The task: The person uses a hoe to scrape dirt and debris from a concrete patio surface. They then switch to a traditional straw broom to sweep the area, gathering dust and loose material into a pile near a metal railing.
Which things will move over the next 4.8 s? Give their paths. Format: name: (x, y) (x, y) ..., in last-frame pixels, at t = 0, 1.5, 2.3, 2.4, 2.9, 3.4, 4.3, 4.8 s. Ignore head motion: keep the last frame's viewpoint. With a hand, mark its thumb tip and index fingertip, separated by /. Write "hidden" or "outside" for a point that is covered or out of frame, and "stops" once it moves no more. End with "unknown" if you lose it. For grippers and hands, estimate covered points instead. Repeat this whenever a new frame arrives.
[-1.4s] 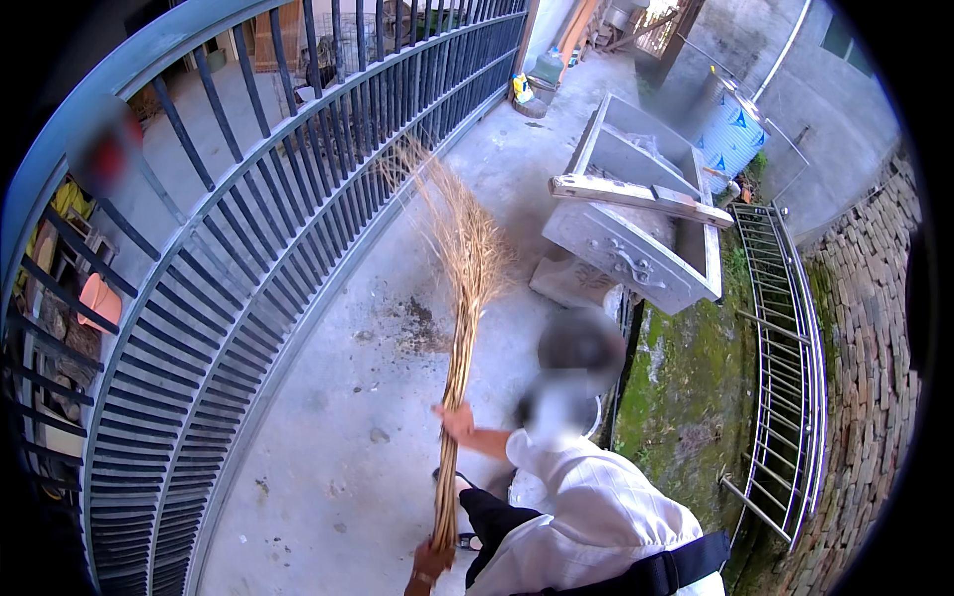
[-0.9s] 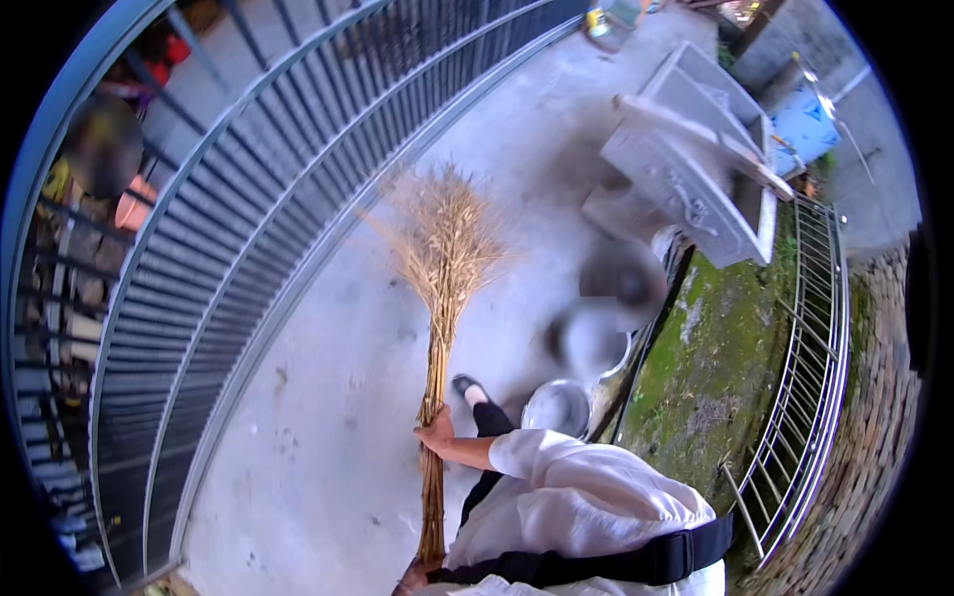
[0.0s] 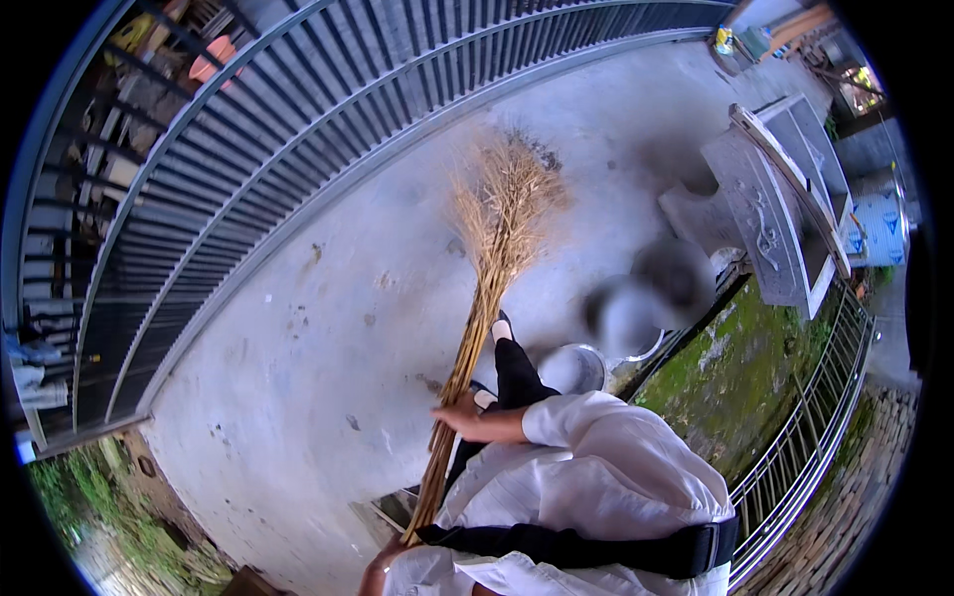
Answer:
straw broom: (483, 310) (524, 319) (527, 324) (515, 330) (586, 297) (581, 292) (536, 327) (499, 355)
left hand: (424, 534)/(426, 535) (441, 509)/(434, 510) (425, 485)/(415, 485) (403, 493)/(393, 492) (483, 456)/(470, 454) (458, 486)/(446, 479) (427, 524)/(423, 527) (427, 527)/(421, 527)
right hand: (435, 409)/(446, 394) (478, 382)/(487, 378) (449, 389)/(461, 387) (436, 404)/(451, 398) (573, 311)/(552, 322) (529, 332)/(532, 335) (466, 408)/(473, 412) (448, 414)/(457, 417)

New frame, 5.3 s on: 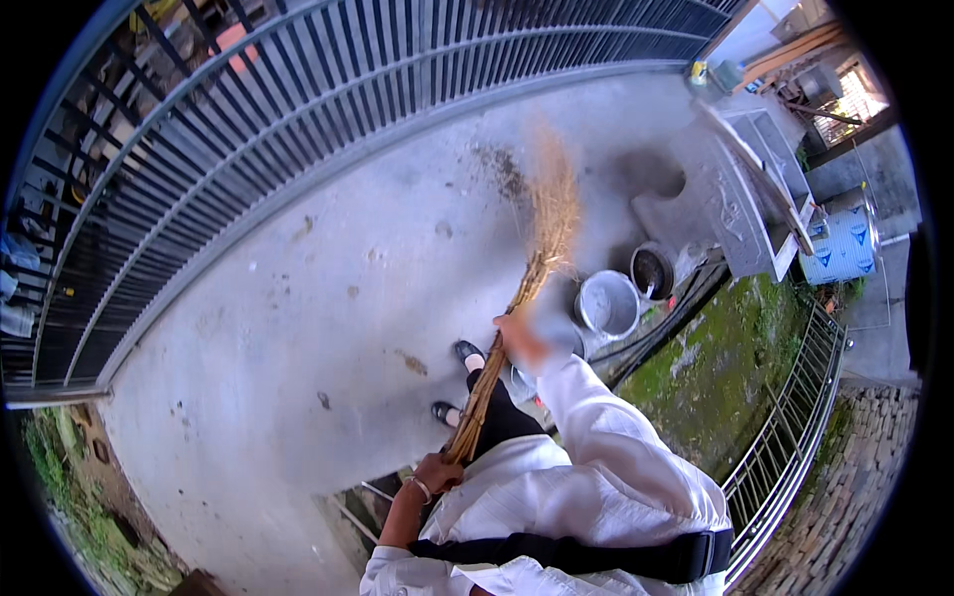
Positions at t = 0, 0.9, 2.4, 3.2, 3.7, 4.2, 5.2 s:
straw broom: (531, 283) (534, 240) (437, 366) (431, 336) (456, 357) (517, 320) (471, 331)
left hand: (454, 480)/(453, 479) (499, 421)/(494, 434) (457, 591)/(454, 592) (474, 539)/(474, 544) (474, 591)/(470, 594) (457, 516)/(453, 516) (459, 541)/(453, 543)
right hand: (492, 326)/(496, 332) (509, 281)/(511, 287) (420, 480)/(426, 481) (425, 408)/(435, 409) (446, 460)/(446, 463) (488, 368)/(489, 370) (454, 377)/(458, 382)

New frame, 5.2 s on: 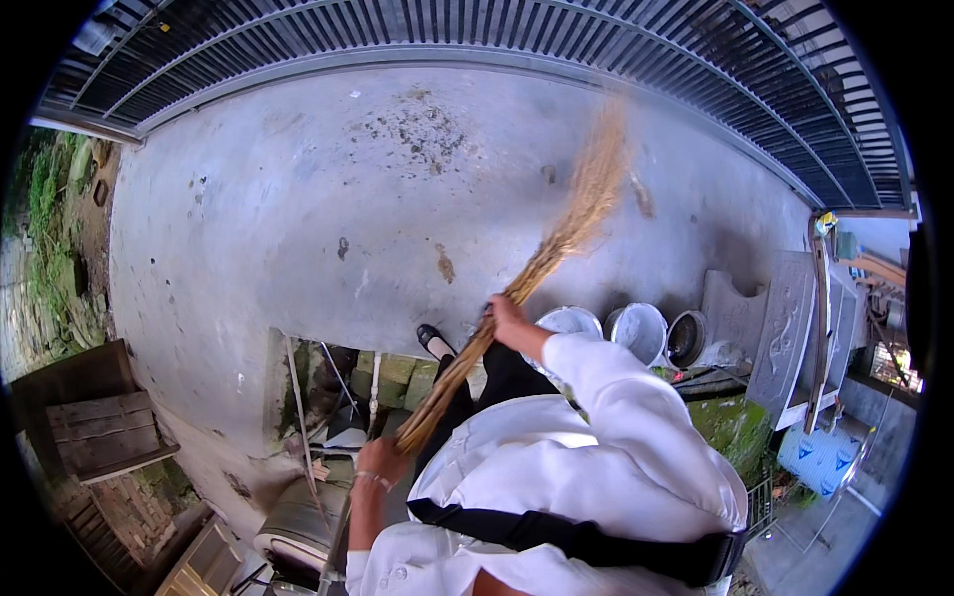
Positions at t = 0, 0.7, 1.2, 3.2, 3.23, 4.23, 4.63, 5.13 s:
straw broom: (537, 268) (356, 296) (560, 249) (293, 307) (291, 307) (354, 260) (285, 306) (415, 303)
left hand: (401, 454)/(391, 452) (321, 586)/(318, 581) (426, 416)/(415, 411) (327, 565)/(322, 566) (330, 569)/(326, 569) (334, 478)/(327, 480) (370, 524)/(367, 523) (377, 521)/(368, 518)
right hand: (487, 299)/(489, 306) (309, 394)/(317, 400) (520, 269)/(521, 274) (273, 373)/(283, 381) (271, 376)/(280, 382) (341, 304)/(347, 307) (287, 356)/(297, 357) (393, 353)/(402, 354)

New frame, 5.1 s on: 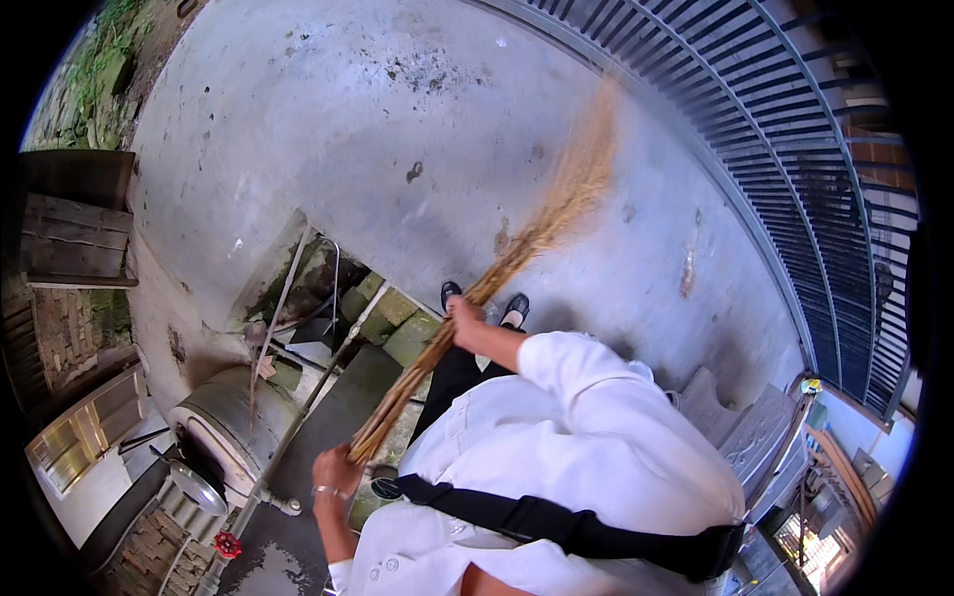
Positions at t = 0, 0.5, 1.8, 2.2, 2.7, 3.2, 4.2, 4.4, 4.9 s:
straw broom: (502, 268) (340, 198) (605, 144) (700, 223) (764, 278) (779, 254) (791, 323) (789, 335) (767, 284)
left hand: (363, 464)/(353, 457) (326, 461)/(327, 462) (659, 362)/(649, 360) (779, 361)/(757, 388) (879, 359)/(873, 361) (848, 331)/(845, 326) (852, 385)/(851, 377) (862, 395)/(859, 388) (839, 340)/(835, 349)
right hand: (447, 301)/(452, 306) (314, 237)/(324, 244) (577, 173)/(583, 178) (657, 200)/(657, 207) (747, 288)/(744, 284) (717, 240)/(717, 238) (776, 325)/(774, 320) (781, 341)/(777, 337) (745, 292)/(742, 286)

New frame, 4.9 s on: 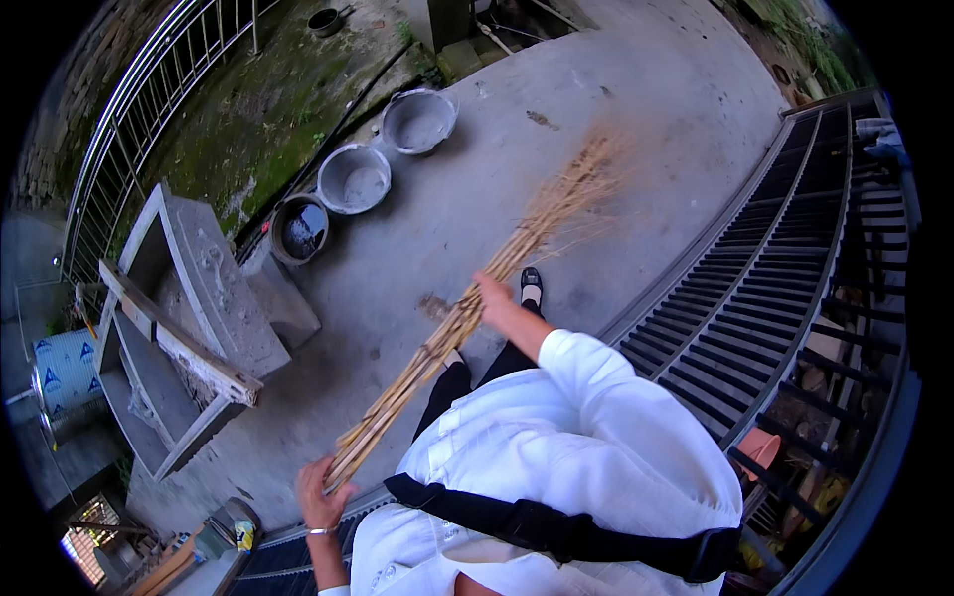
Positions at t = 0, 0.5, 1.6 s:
straw broom: (502, 265) (543, 192) (533, 180)
left hand: (350, 480)/(334, 464) (471, 431)/(452, 407) (525, 415)/(502, 396)
right hand: (470, 275)/(474, 282) (514, 216)/(517, 225) (508, 215)/(510, 221)

